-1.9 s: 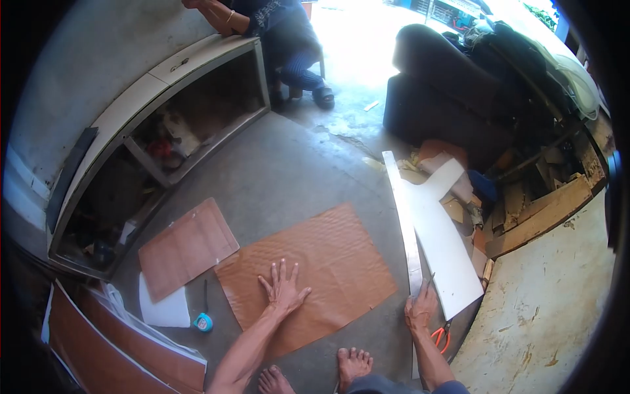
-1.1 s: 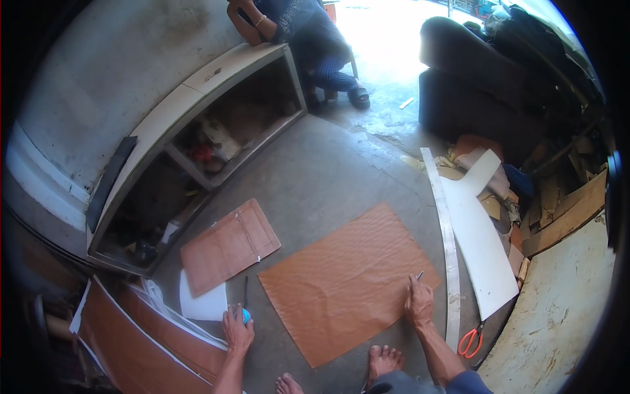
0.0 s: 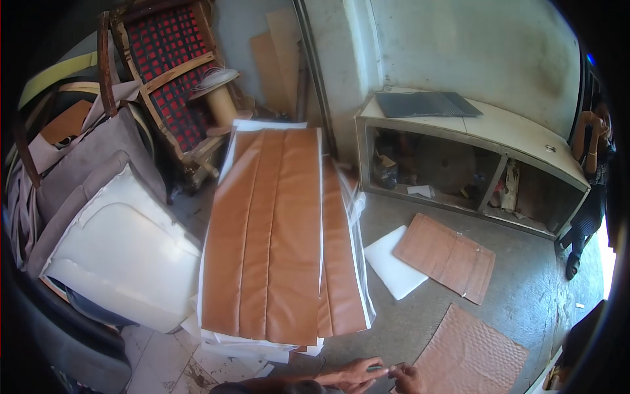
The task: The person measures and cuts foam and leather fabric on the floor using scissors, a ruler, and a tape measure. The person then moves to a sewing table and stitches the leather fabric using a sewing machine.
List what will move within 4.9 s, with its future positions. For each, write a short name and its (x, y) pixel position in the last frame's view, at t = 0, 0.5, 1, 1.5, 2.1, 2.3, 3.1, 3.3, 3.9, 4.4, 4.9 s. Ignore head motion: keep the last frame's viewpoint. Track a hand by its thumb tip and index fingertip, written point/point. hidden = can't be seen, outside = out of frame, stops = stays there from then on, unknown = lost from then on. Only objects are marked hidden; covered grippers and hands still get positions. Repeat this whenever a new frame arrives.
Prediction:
blue and pink tape measure: hidden (395, 357) (388, 374) (219, 289) (204, 286) (204, 287) (252, 332) (255, 281) (246, 353) (231, 318) (402, 312)
stitched brown leather panels with foam backing: (268, 231) (268, 231) (268, 231) (268, 231) (268, 231) (268, 231) (272, 229) (277, 212) (272, 230) (276, 224) (349, 214)
left hand: (373, 369)/(375, 363) (391, 350)/(401, 344) (394, 378)/(401, 357) (232, 293)/(227, 291) (215, 289)/(208, 286) (216, 290)/(207, 287) (233, 313)/(244, 317) (235, 261)/(245, 265) (230, 332)/(241, 335) (215, 292)/(227, 298) (410, 303)/(404, 302)
right hand: (390, 369)/(387, 365) (393, 362)/(396, 351) (392, 365)/(388, 368) (407, 365)/(404, 369) (409, 370)/(406, 370) (408, 370)/(406, 371) (403, 370)/(404, 371) (405, 373)/(405, 374) (407, 373)/(407, 374) (398, 371)/(399, 373) (393, 369)/(394, 369)

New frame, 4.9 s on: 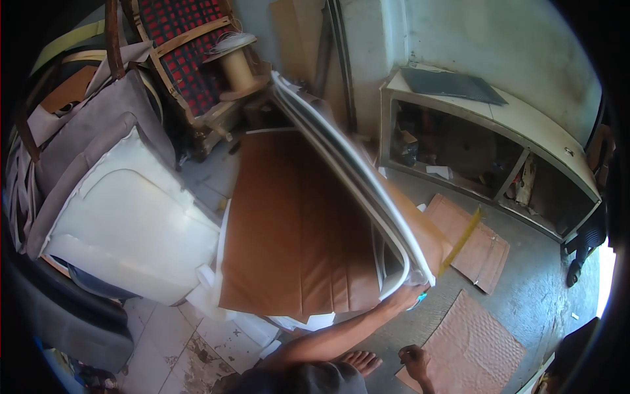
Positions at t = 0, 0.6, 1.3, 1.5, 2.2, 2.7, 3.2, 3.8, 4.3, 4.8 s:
blue and pink tape measure: (421, 295) (222, 295) (255, 295) (260, 289) (263, 291) (263, 291) (360, 320) (446, 363) stops
marking pen: hidden hidden hidden hidden hidden hidden (411, 347) outside (475, 392) (473, 375)
stitched brown leather panels with foam backing: (369, 187) (346, 219) (364, 205) stops
left hand: (429, 286)/(421, 284) (234, 295)/(224, 296) (268, 299)/(260, 296) (271, 291)/(264, 289) (274, 291)/(266, 290) (275, 291)/(267, 289) (369, 326)/(361, 323) (451, 369)/(443, 362) stops
right hand: (401, 352)/(402, 352) (386, 364)/(390, 362) (434, 278)/(432, 286) (424, 301)/(426, 303) (340, 305)/(337, 316) (342, 308)/(340, 318) (408, 353)/(405, 346) outside (475, 393)/(473, 390) (473, 375)/(471, 375)

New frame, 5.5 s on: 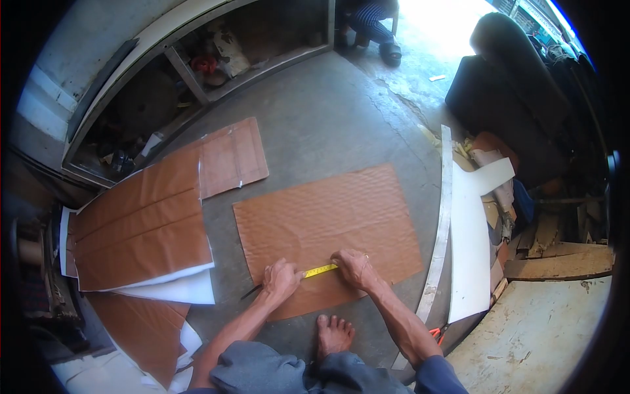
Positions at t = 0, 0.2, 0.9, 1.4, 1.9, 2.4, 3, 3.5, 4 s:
blue and pink tape measure: (292, 277) (293, 277) (292, 277) (292, 276) (293, 266) (294, 266) (294, 266) (278, 217) (279, 199)
marking pen: (337, 259) (336, 257) (339, 257) (342, 252) (349, 239) (339, 246) (337, 248) (372, 249) (348, 231)
left hand: (304, 274)/(294, 274) (304, 274)/(294, 274) (304, 275)/(295, 272) (304, 274)/(295, 274) (305, 263)/(297, 264) (304, 262)/(296, 263) (305, 263)/(297, 264) (290, 217)/(281, 218) (290, 198)/(281, 199)
right hand: (335, 262)/(334, 259) (335, 261)/(335, 259) (340, 258)/(340, 247) (343, 253)/(344, 242) (343, 243)/(345, 235) (337, 247)/(339, 244) (336, 249)/(336, 245) (374, 248)/(376, 245) (351, 226)/(352, 225)

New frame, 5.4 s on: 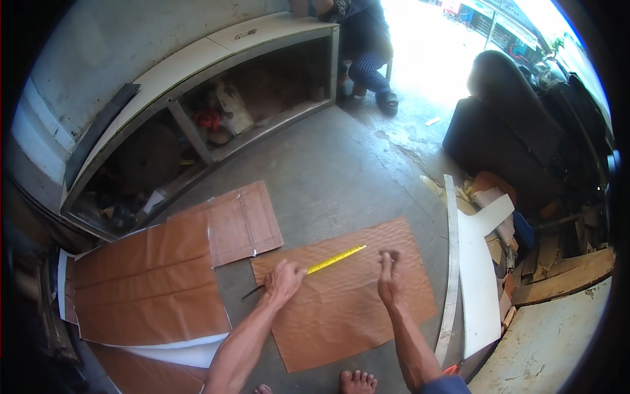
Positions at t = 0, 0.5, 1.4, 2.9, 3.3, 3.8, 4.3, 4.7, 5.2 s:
long metal ruler: (453, 278) (444, 298) (330, 287) (330, 278) (337, 287) (337, 287) (337, 287) (337, 287) (331, 279)
blue and pink tape measure: (295, 275) hidden hidden hidden (250, 361) stops
marking pen: (386, 256) hidden hidden hidden (352, 263) (345, 268) (355, 294) (338, 249) hidden
left hand: (303, 274)/(295, 273) (276, 345)/(265, 333) (342, 316)/(334, 287) (348, 319)/(339, 287) stops
right hand: (386, 258)/(385, 255) (338, 384)/(346, 372) (364, 376)/(380, 363) (368, 367)/(378, 357) (351, 261)/(351, 260) (344, 270)/(345, 266) (352, 296)/(357, 296) (337, 254)/(337, 249) (371, 363)/(380, 358)

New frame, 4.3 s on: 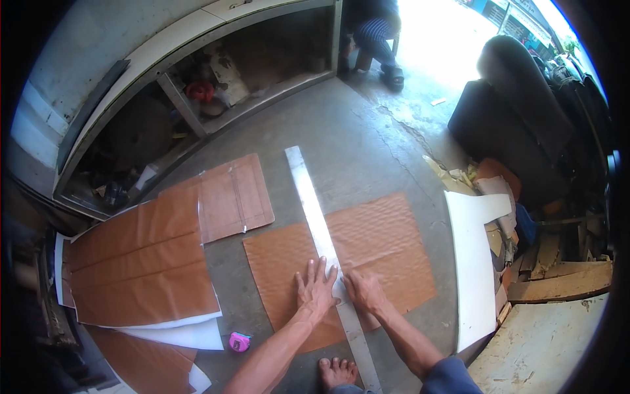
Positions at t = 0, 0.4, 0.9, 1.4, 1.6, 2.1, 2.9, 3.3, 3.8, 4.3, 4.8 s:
brown leather sheet: (341, 269) (341, 269) (341, 269) (320, 267) (322, 266) (301, 251) (209, 226) (319, 289) (317, 291) (295, 283) (290, 300)
long metal ruler: (331, 264) (331, 264) (325, 258) (431, 278) stops
marking pen: (348, 277) (331, 228) hidden hidden hidden hidden (335, 323) hidden hidden hidden hidden
white L-shaped foam sheet: (474, 261) (474, 261) (474, 261) (474, 261) (474, 261) (493, 245) (344, 276) (344, 244) stops
right hand: (345, 279)/(350, 280) (330, 234)/(331, 229) (360, 350)/(370, 346) outside outside/(310, 388) (329, 360)/(337, 350) (342, 328)/(336, 316) (393, 310)/(385, 308) (386, 316)/(385, 310) (366, 304)/(375, 296) (362, 337)/(378, 322)

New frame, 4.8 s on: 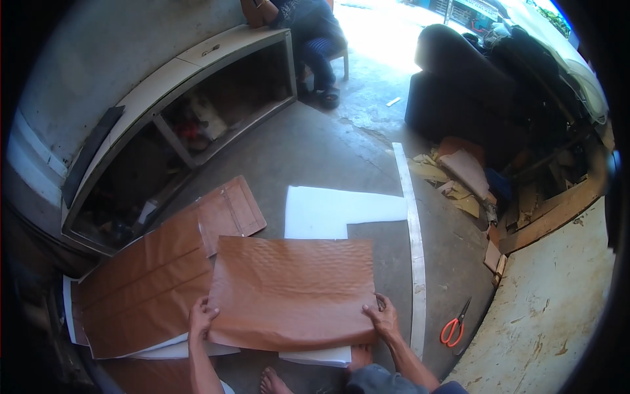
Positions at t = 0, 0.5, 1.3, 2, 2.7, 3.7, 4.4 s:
brown leather sheet: (292, 293) (293, 301) (292, 301) (306, 275) (304, 277) stops
white L-shaped foam sheet: (320, 217) (320, 217) (320, 217) (375, 239) (384, 256) stops
left hand: (218, 310)/(210, 297) (216, 313)/(211, 300) (333, 286)/(320, 266) (338, 300)/(335, 280) (255, 293)/(251, 293) (288, 302)/(277, 284) (323, 301)/(314, 283)
right hand: (364, 308)/(376, 294) (359, 331)/(370, 311) (403, 320)/(412, 309) (407, 310)/(411, 295) (353, 250)/(359, 248) (344, 358)/(344, 350) (425, 337)/(433, 327)

